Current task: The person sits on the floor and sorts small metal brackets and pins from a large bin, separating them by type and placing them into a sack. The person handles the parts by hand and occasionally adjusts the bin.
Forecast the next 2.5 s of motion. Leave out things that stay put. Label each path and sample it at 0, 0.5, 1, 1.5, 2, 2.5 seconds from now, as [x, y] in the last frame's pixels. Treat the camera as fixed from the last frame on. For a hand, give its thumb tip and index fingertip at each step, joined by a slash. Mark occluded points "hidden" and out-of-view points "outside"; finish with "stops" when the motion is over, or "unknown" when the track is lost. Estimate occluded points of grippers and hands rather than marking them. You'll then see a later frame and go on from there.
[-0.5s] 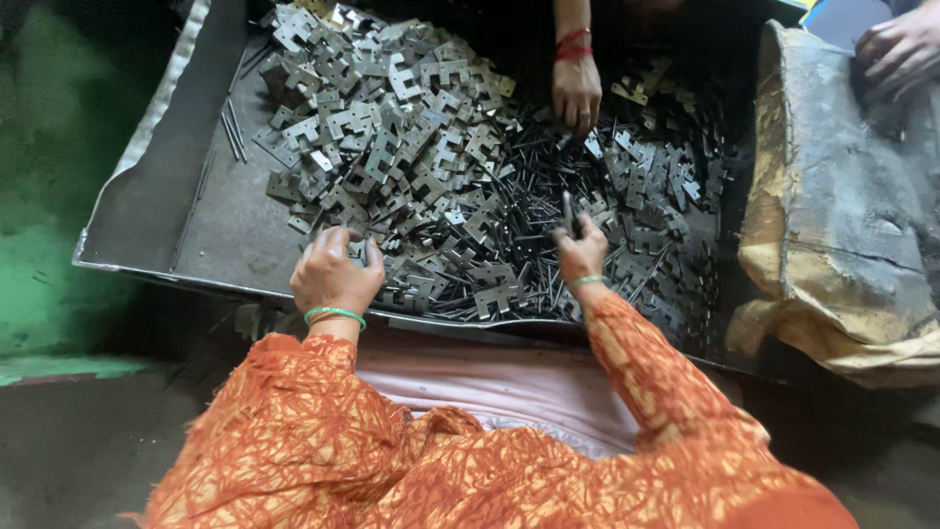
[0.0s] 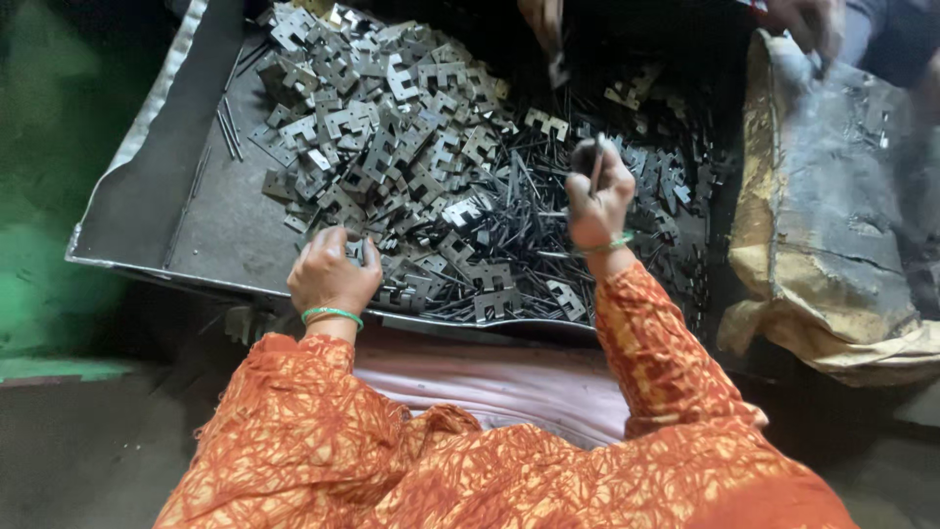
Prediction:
dark round metal disc: [589, 160] [566, 188] [510, 180] [590, 229] [529, 176] [187, 237]
thin metal pin: hidden hidden hidden [564, 207] [448, 161] [140, 192]
left hand: [368, 241]/[351, 241] [369, 237]/[355, 240] [365, 239]/[348, 237] [365, 236]/[351, 236] [380, 234]/[371, 216] [393, 239]/[387, 226]
right hand: [577, 175]/[575, 166] [552, 190]/[555, 183] [505, 175]/[492, 155] [585, 234]/[565, 214] [478, 164]/[473, 162] [177, 260]/[143, 235]

